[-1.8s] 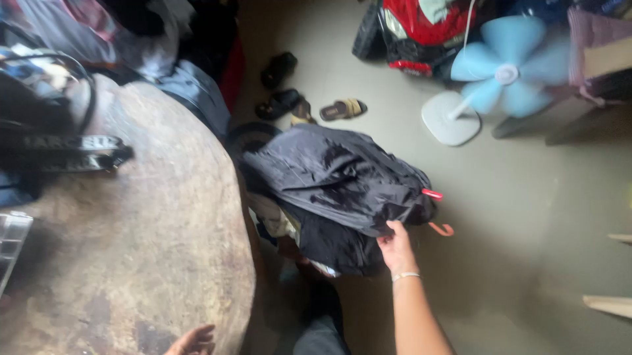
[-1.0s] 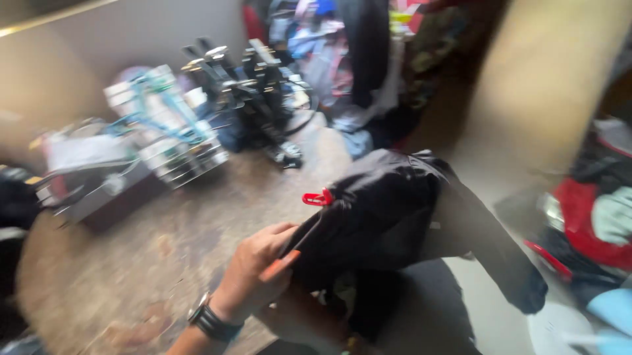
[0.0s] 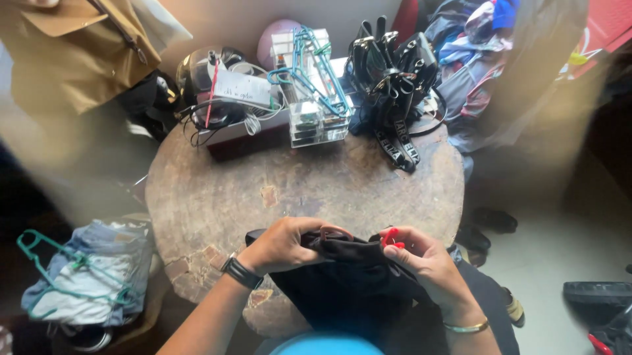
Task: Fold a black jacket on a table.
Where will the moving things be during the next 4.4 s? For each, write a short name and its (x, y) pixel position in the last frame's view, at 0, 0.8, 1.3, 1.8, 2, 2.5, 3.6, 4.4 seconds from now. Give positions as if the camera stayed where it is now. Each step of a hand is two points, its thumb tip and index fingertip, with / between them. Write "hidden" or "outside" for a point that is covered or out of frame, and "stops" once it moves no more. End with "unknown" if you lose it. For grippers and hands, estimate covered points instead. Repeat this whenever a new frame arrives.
black jacket: (346, 281) (376, 266) (377, 248) (370, 273) (381, 253) (384, 274) (374, 250) (369, 245)
orange plastic hanger: (336, 237) (339, 212) (310, 198) (345, 226) (341, 218) (367, 244) (349, 176) (319, 170)
red clothespin: (391, 239) (426, 208) (445, 290) (401, 250) (382, 277) (400, 216) (385, 173) (357, 168)
left hand: (325, 260)/(344, 237) (333, 242)/(341, 231) (302, 223)/(310, 202) (326, 247)/(337, 231) (322, 246)/(333, 222) (337, 256)/(345, 237) (330, 197)/(338, 181) (295, 183)/(310, 165)
right hand: (389, 251)/(381, 236) (425, 217)/(424, 199) (445, 314)/(436, 275) (405, 272)/(395, 246) (380, 297)/(378, 267) (402, 216)/(400, 207) (389, 196)/(391, 191) (436, 199)/(430, 190)

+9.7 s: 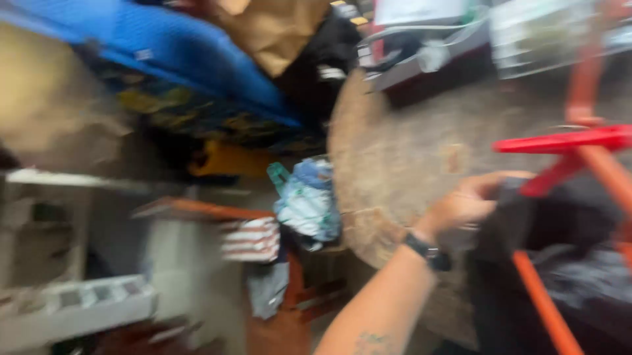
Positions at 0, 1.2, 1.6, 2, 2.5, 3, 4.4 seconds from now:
black jacket: (558, 281) (580, 252) (630, 302) (611, 294) (566, 289) (533, 267) (532, 256)
orange plastic hanger: hidden hidden hidden hidden (562, 182) (545, 217) outside
red clothespin: hidden hidden hidden hidden (562, 153) (551, 213) outside
left hand: (508, 209)/(518, 187) (467, 189)/(479, 177) (455, 177)/(471, 160) (450, 189)/(464, 170) (438, 201)/(451, 179) (432, 236)/(447, 216) (388, 222)/(390, 207)

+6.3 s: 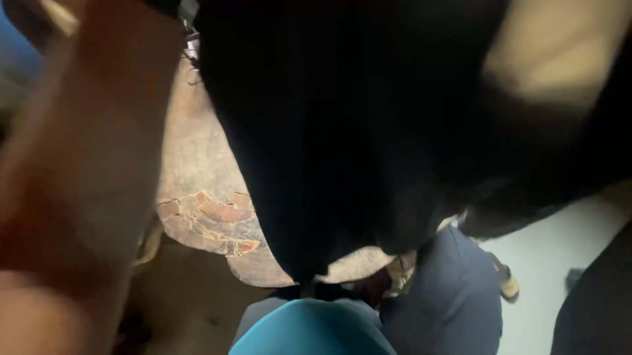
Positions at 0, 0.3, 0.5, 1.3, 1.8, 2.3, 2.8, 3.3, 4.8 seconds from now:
black jacket: hidden (323, 83) (335, 190) (326, 201) (339, 198) (349, 182) (336, 187) (293, 240) (286, 201)

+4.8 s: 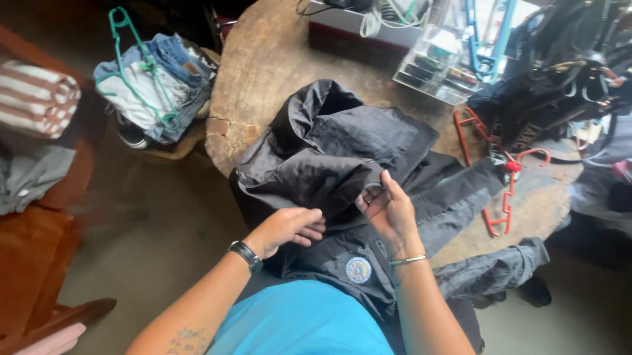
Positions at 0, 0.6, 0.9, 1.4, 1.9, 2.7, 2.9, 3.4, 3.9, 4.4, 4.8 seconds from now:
black jacket: (355, 192) (367, 207) (363, 209) (353, 210) (303, 162) (293, 145) (300, 148) (310, 173) (369, 179) (366, 167) (366, 167)
orange plastic hanger: (494, 170) (494, 170) (494, 170) (494, 170) (494, 170) (494, 170) (494, 170) (494, 170) (509, 178) (523, 199) (613, 33)
red clothespin: (512, 168) (512, 168) (512, 168) (512, 168) (512, 168) (512, 168) (512, 168) (512, 168) (537, 174) (563, 188) (589, 39)
left hand: (314, 212)/(321, 224) (290, 191)/(295, 194) (257, 202)/(249, 191) (240, 211)/(232, 214) (206, 83)/(201, 61) (333, 199)/(325, 193) (323, 197)/(322, 185) (352, 173)/(348, 163) (403, 210)/(404, 185) (401, 216)/(406, 192) (398, 215)/(401, 194)
right hand: (386, 174)/(372, 179) (366, 221)/(359, 219) (406, 275)/(410, 267) (365, 293)/(369, 288) (387, 182)/(421, 161) (312, 222)/(325, 205) (350, 239)/(374, 223) (390, 213)/(393, 215) (526, 223)/(548, 231) (545, 274)/(538, 268) (595, 108)/(603, 119)

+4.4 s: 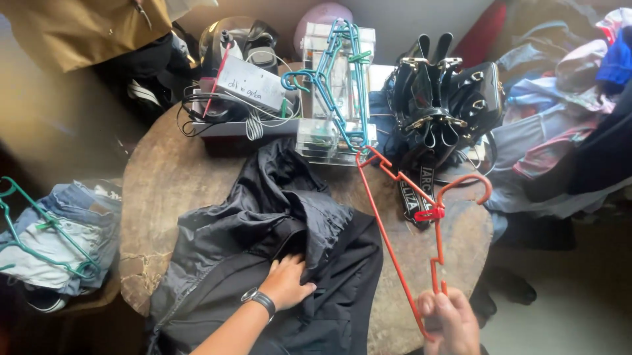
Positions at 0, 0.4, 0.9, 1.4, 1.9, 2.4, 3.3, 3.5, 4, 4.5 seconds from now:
black jacket: (267, 256) (267, 256) (267, 256) (267, 256) (267, 256) (265, 276) (302, 279) (296, 282) (265, 268) (263, 271)
orange plastic hanger: (410, 232) (372, 106) (335, 73) (329, 82) (333, 84) (339, 100) hidden hidden hidden hidden
red clothespin: (429, 214) (357, 116) (318, 80) (314, 92) (317, 90) (321, 95) hidden hidden hidden hidden
left hand: (313, 288)/(314, 261) (310, 287)/(309, 264) (310, 285)/(308, 263) (310, 285)/(310, 261) (309, 289)/(308, 264) (353, 267)/(341, 260) (215, 282)/(206, 268) (171, 257)/(168, 254) (132, 260)/(121, 264) (198, 305)/(186, 274)
right hand: (442, 300)/(437, 294) (371, 168)/(379, 174) (327, 116)/(337, 118) (331, 129)/(342, 134) (335, 128)/(345, 128) (339, 342)/(359, 331) (369, 330)/(373, 323) (378, 307)/(381, 307) (391, 285)/(397, 282) (389, 342)/(414, 316)

